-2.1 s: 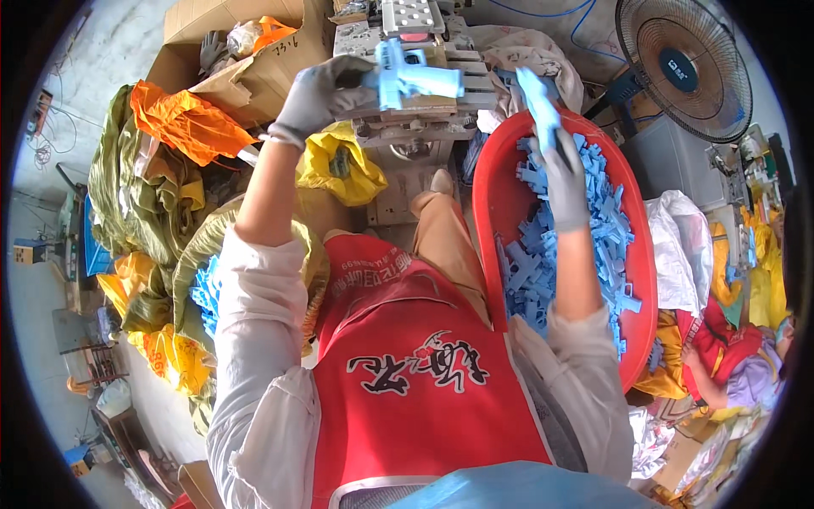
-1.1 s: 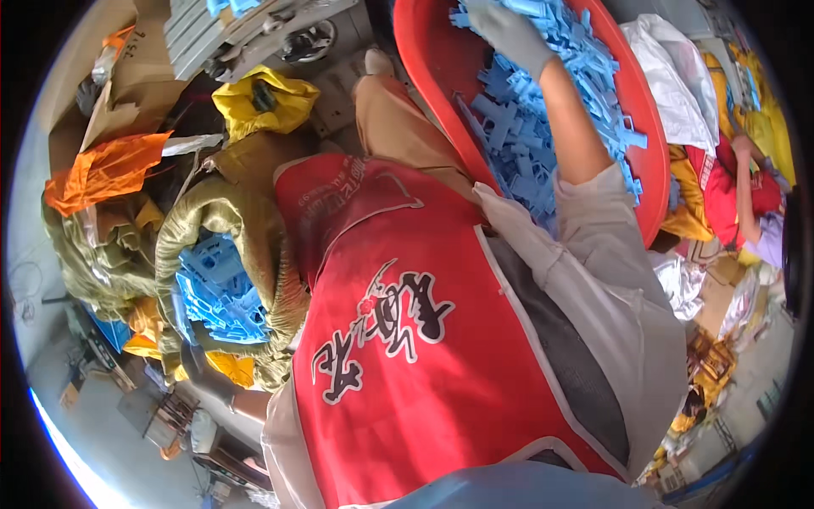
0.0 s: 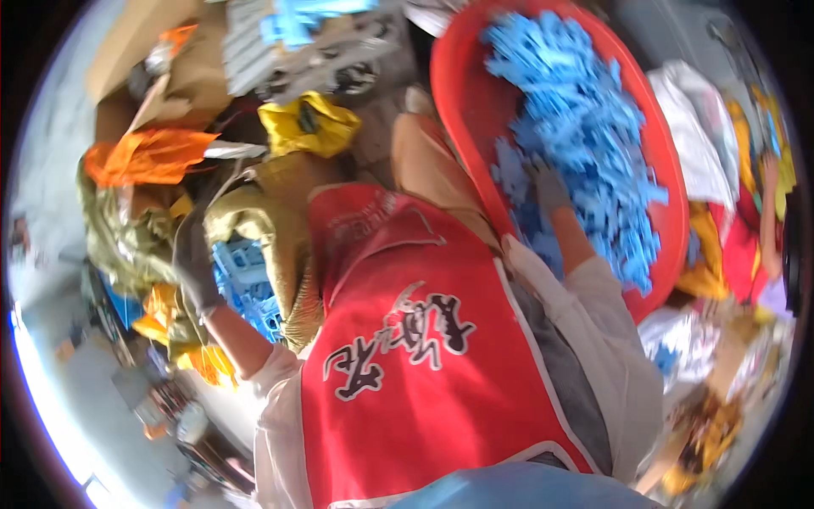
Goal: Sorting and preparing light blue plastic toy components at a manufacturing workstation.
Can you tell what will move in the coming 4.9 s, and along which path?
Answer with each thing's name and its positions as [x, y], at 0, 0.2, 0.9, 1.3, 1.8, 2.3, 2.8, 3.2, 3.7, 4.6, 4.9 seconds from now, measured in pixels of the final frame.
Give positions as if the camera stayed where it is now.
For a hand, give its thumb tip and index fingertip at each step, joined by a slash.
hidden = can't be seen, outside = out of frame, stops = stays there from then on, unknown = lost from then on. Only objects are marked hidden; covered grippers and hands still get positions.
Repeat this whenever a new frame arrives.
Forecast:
light blue toy gun shell: [309, 15] [309, 15] [285, 13] [198, 143] [195, 280] hidden hidden hidden hidden hidden hidden
light blue toy gun shell: hidden hidden [513, 60] [304, 2] [287, 28] [287, 28] [287, 28] [287, 28] [287, 28] [194, 250] hidden
light blue toy gun shell: hidden hidden hidden hidden hidden hidden hidden [539, 171] [530, 122] [300, 27] [308, 10]
left hand: [194, 230]/[193, 216] [196, 184]/[194, 169] [273, 41]/[264, 18] [208, 174]/[192, 157] [196, 316]/[189, 307] [194, 274]/[190, 262] [201, 237]/[198, 224] [228, 111]/[220, 94] [275, 45]/[264, 19] [196, 285]/[182, 272] unknown
right hand: [532, 183]/[525, 160] [535, 186]/[531, 161] [541, 102]/[530, 82] [376, 7]/outside [470, 42]/[454, 16] [503, 161]/[506, 150] [543, 172]/[545, 156] [564, 184]/[557, 166] [564, 148]/[560, 130] [378, 10]/[353, 1] [539, 99]/[539, 80]

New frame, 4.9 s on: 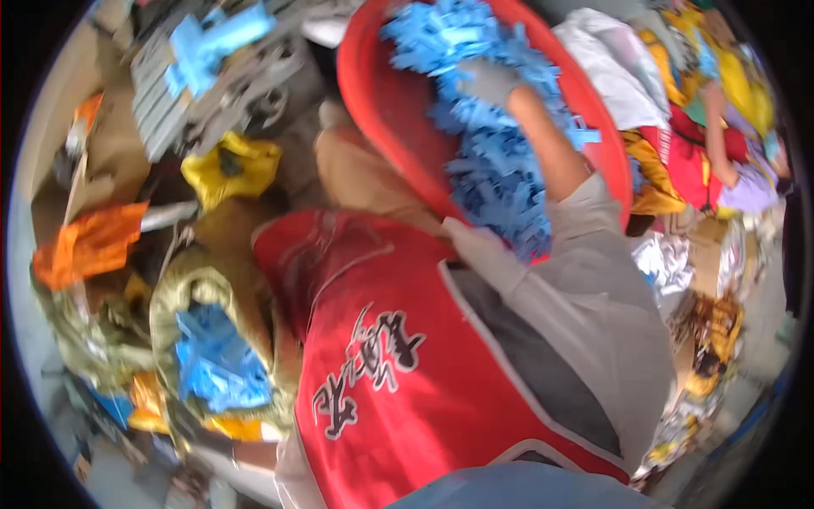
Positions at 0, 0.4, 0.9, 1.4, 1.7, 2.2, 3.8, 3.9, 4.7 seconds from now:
light blue toy gun shell: hidden hidden hidden hidden [445, 125] [444, 67] hidden hidden [218, 53]
right hand: [455, 86]/[451, 68] [471, 118]/[464, 114] [443, 115]/[432, 104] [467, 143]/[456, 125] [455, 145]/[458, 125] [464, 106]/[456, 89] [438, 125]/[428, 109] [436, 126]/[427, 110] [474, 112]/[460, 106]

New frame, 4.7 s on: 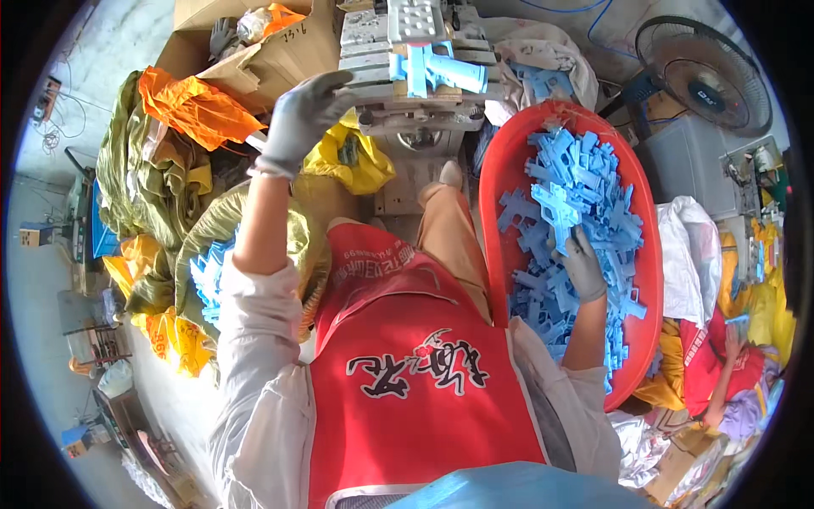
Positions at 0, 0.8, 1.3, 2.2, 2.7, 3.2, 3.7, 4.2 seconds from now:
light blue toy gun shell: [436, 70] [372, 100] [217, 228] [245, 272] hidden hidden hidden hidden
light blue toy gun shell: [557, 211] [482, 66] [448, 56] [440, 66] [436, 71] [436, 71] [441, 69] [275, 158]
light blue toy gun shell: [516, 207] [516, 207] [516, 207] [516, 207] [520, 221] [529, 256] [557, 175] [420, 55]
left hand: [351, 99]/[347, 76] [331, 125]/[324, 97] [209, 272]/[192, 256] [206, 245]/[203, 235] [232, 233]/[230, 221] [332, 121]/[335, 105] [401, 74]/[402, 54] [255, 198]/[243, 179]
right hand: [568, 238]/[560, 227] [510, 97]/[507, 67] [504, 92]/[492, 63] [519, 217]/[526, 207] [534, 217]/[533, 208] [531, 276]/[529, 268] [557, 217]/[562, 197] [474, 86]/[459, 56]

